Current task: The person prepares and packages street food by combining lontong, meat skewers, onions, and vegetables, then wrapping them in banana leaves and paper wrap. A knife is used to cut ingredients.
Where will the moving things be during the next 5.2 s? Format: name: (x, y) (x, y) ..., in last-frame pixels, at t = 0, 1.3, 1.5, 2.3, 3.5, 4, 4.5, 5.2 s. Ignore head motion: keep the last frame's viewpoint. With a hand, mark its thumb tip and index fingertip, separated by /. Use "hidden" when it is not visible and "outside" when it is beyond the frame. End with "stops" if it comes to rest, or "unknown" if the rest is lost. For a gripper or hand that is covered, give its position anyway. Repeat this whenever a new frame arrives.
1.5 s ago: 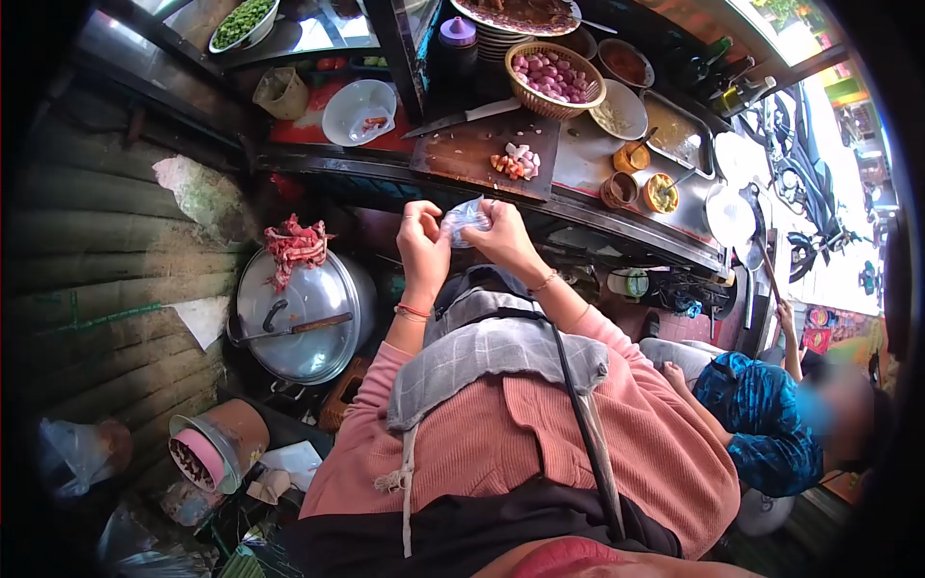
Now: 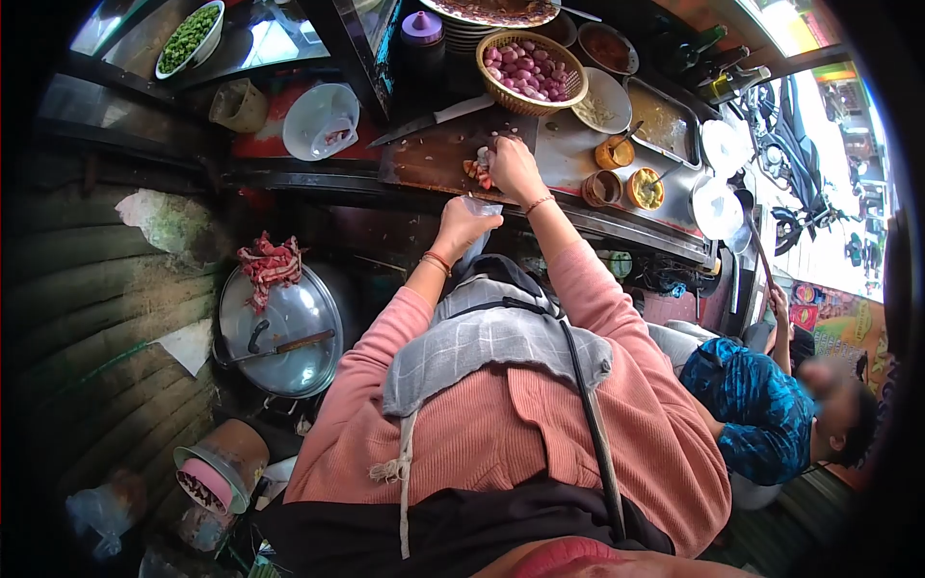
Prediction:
small clear plastic bag: (477, 231) (468, 238) (464, 165) (436, 223) (361, 134) (340, 139) (218, 24) hidden
chopped shallots and chilies: (480, 169) (462, 165) (458, 165) hidden hidden hidden hidden hidden
clear plastic packet with red garnish: (335, 136) (335, 136) (335, 136) (335, 136) hidden (328, 127) (234, 27) hidden
left hand: (499, 219)/(491, 211) (495, 205)/(485, 194) (488, 171)/(469, 147) (451, 217)/(437, 203) (346, 127)/(344, 124) (343, 149)/(316, 121) (192, 18)/(209, 12) outside
right hand: (488, 153)/(495, 145) (471, 194)/(463, 192) (486, 140)/(486, 135) (481, 141)/(481, 134) (463, 141)/(468, 137) (506, 174)/(509, 174) (546, 213)/(547, 214) (563, 226)/(564, 225)

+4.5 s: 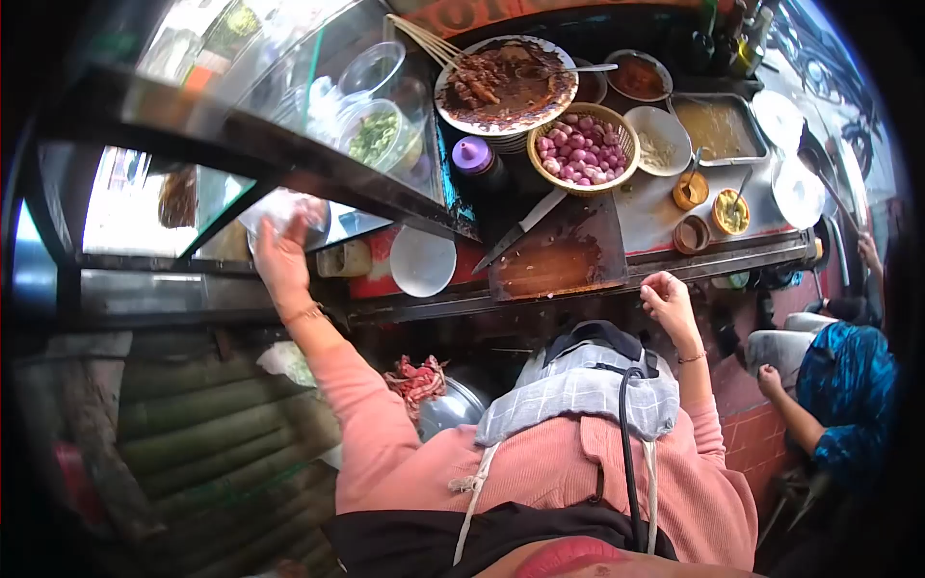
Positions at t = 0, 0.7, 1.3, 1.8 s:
left hand: (262, 220)/(274, 207) (308, 90)/(302, 93) (315, 99)/(327, 89) (294, 221)/(296, 225)
right hand: (644, 289)/(645, 288) (662, 295)/(663, 293) (656, 300)/(656, 299) (632, 325)/(639, 324)

